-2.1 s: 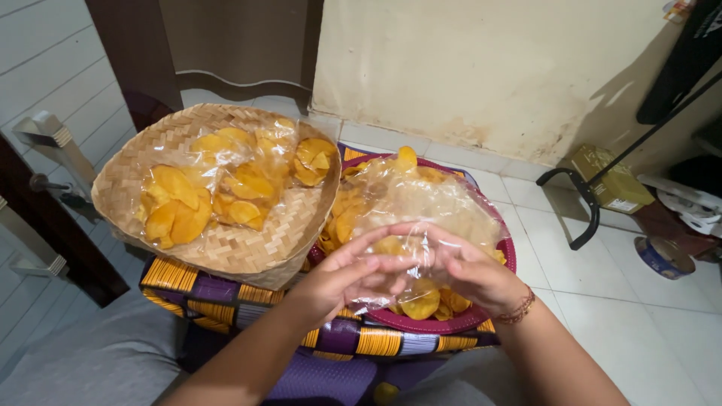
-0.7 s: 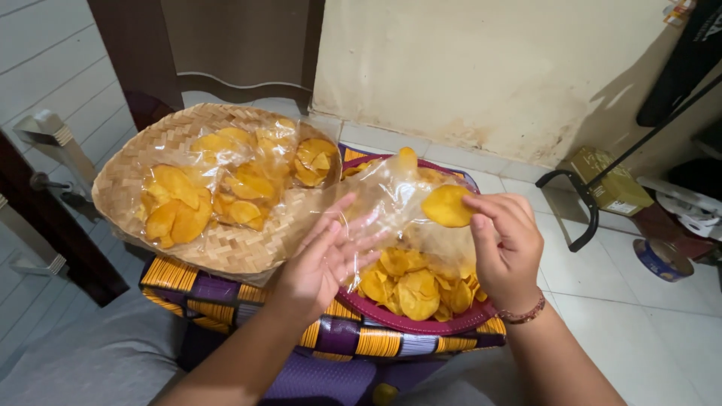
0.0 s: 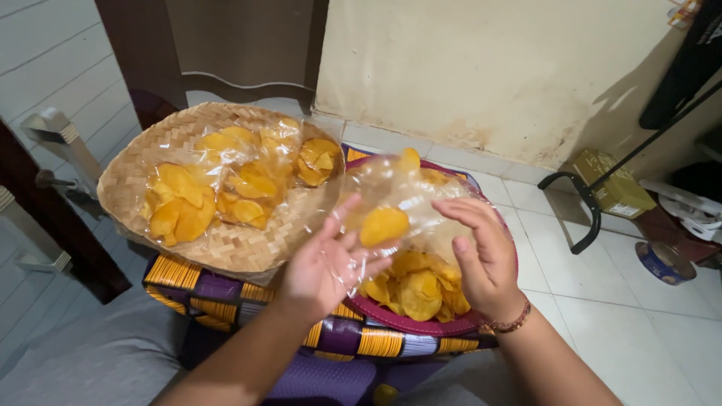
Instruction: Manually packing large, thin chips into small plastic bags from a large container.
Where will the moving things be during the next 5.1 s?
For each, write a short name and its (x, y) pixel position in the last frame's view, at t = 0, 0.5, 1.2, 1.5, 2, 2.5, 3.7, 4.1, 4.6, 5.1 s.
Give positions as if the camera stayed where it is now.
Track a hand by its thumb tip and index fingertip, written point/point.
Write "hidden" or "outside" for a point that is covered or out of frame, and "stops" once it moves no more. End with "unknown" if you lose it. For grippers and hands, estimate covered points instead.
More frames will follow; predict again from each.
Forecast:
clear plastic bag: (378, 214) (365, 213) (402, 242) (394, 264) (332, 197) (330, 203) (398, 269) (374, 232) (399, 255) (400, 263)
large oval yellow chip: (384, 227) (348, 248) (372, 280) (378, 289) (340, 241) (345, 246) hidden hidden hidden hidden
small yellow chip: hidden hidden (413, 231) (372, 248) (306, 211) (315, 214) (361, 264) (329, 254) hidden hidden
large round yellow chip: hidden hidden hidden hidden hidden hidden (389, 279) (367, 239) (387, 278) (388, 277)
left hand: (328, 216)/(354, 192) (322, 216)/(345, 188) (382, 264)/(387, 232) (383, 261)/(398, 256) (324, 217)/(334, 191) (332, 223)/(340, 197) (394, 277)/(409, 254) (363, 249)/(386, 226) (370, 258)/(383, 224) (359, 243)/(382, 218)
right hand: (456, 235)/(437, 213) (377, 300)/(389, 300) (456, 233)/(428, 240) (422, 262)/(393, 253) (438, 305)/(401, 303) (393, 280)/(390, 275) (418, 259)/(412, 246) (427, 247)/(418, 242) (439, 242)/(433, 243) (443, 237)/(431, 225)

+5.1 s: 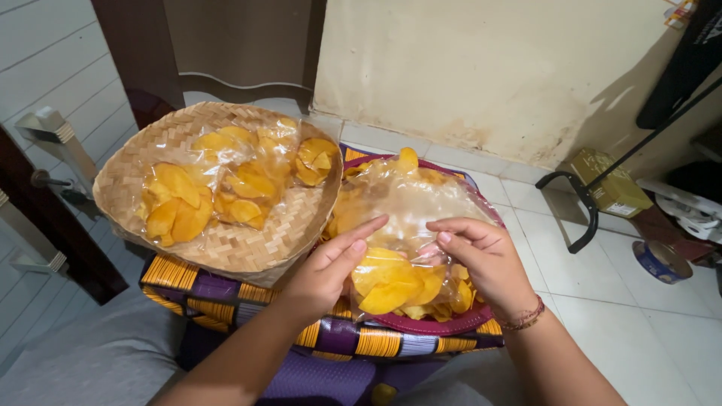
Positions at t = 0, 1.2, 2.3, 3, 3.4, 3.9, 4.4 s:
clear plastic bag: (397, 262) (387, 248) (294, 163) (306, 157) stops
clear plastic bag: hidden hidden hidden hidden (414, 216) (411, 217) (373, 235)
left hand: (356, 242)/(379, 217) (363, 260)/(378, 230) (285, 262)/(294, 253) (318, 251)/(332, 228) (355, 268)/(365, 242) (379, 267)/(383, 226) (349, 232)/(358, 200)
right hand: (440, 236)/(429, 224) (404, 259)/(405, 208) (302, 134)/(299, 125) (433, 206)/(442, 167) (424, 267)/(432, 192) (437, 211)/(425, 203) (362, 289)/(362, 247)

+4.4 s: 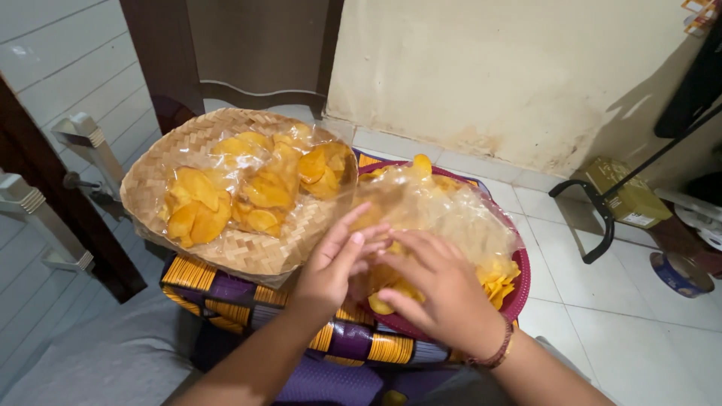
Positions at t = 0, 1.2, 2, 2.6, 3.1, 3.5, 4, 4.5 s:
clear plastic bag: (389, 242) (430, 230) (413, 241) (394, 216) (401, 216) (410, 230) (408, 237) (414, 282)
pair of yellow chips: hidden hidden hidden hidden (440, 236) (462, 215) (425, 253) (403, 283)
left hand: (365, 239)/(374, 207) (366, 273)/(392, 214) (390, 260)/(382, 210) (363, 240)/(353, 195) (363, 240)/(356, 199) (382, 258)/(385, 218) (394, 267)/(401, 229) (404, 281)/(418, 278)
right hand: (378, 296)/(379, 254) (451, 237)/(458, 251) (448, 248)/(428, 235) (399, 293)/(393, 291) (452, 243)/(445, 227) (468, 224)/(476, 211) (445, 239)/(444, 235) (430, 262)/(414, 253)

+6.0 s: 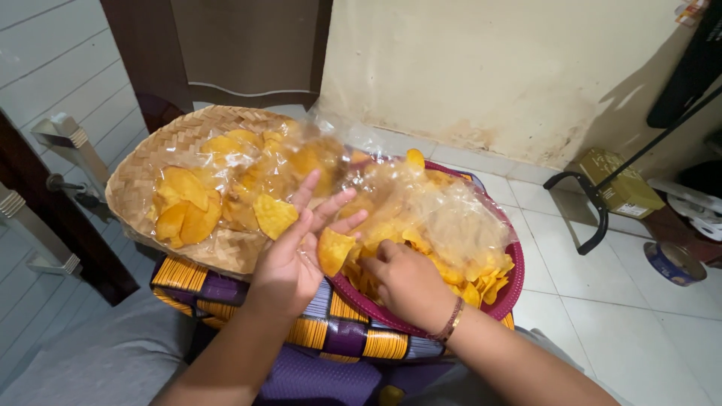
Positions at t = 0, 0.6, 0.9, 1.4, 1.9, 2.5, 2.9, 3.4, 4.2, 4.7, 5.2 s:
clear plastic bag: (322, 192) (324, 192) (325, 191) (336, 197) (399, 222) (402, 252) (409, 255) (371, 221) (360, 215) (368, 216) (379, 222)
pair of yellow chips: (305, 233) (307, 233) (307, 234) (319, 239) (359, 263) (380, 284) (384, 290) (345, 260) (345, 254) (348, 253) hidden
small bunch of yellow chips: hidden hidden hidden (419, 253) (485, 203) (428, 253) (428, 266) (363, 230) (362, 230) (365, 228) (368, 235)
curled yellow chip: hidden hidden hidden hidden hidden hidden hidden hidden hidden (406, 260) (456, 204)
left hand: (308, 211)/(319, 174) (312, 212)/(321, 173) (311, 211)/(321, 174) (326, 216)/(329, 185) (372, 250)/(377, 216) (395, 271)/(399, 235) (390, 273)/(397, 237) (340, 235)/(361, 209) (344, 238)/(345, 197) (350, 239)/(346, 198) (356, 243)/(354, 205)
right hand: (379, 278)/(364, 264) (361, 290)/(351, 279) (363, 294)/(356, 285) (421, 241)/(415, 238) (490, 196)/(492, 190) (433, 235)/(430, 226) (442, 212)/(440, 205) (464, 219)/(452, 209) (379, 272)/(388, 278) (418, 273)/(412, 257) (476, 210)/(475, 190)

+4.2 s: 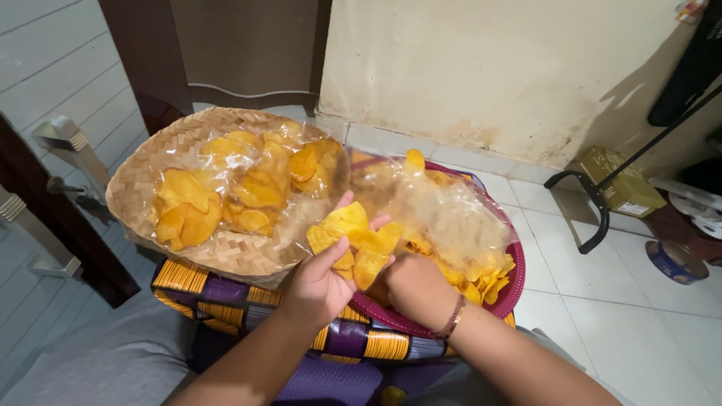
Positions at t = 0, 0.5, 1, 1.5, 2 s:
clear plastic bag: (361, 214) (369, 215) (381, 221) (401, 262) (375, 226)
small bunch of yellow chips: (363, 229) (366, 228) (369, 235) (401, 288) (375, 249)
curled yellow chip: hidden (407, 259) (457, 203) (390, 243) (347, 224)
left hand: (345, 237)/(346, 197) (351, 239)/(347, 197) (357, 242)/(355, 204) (389, 266)/(403, 258) (348, 237)/(352, 199)
right hand: (380, 271)/(390, 277) (420, 273)/(413, 257) (478, 209)/(477, 189) (424, 244)/(419, 237) (433, 235)/(438, 229)

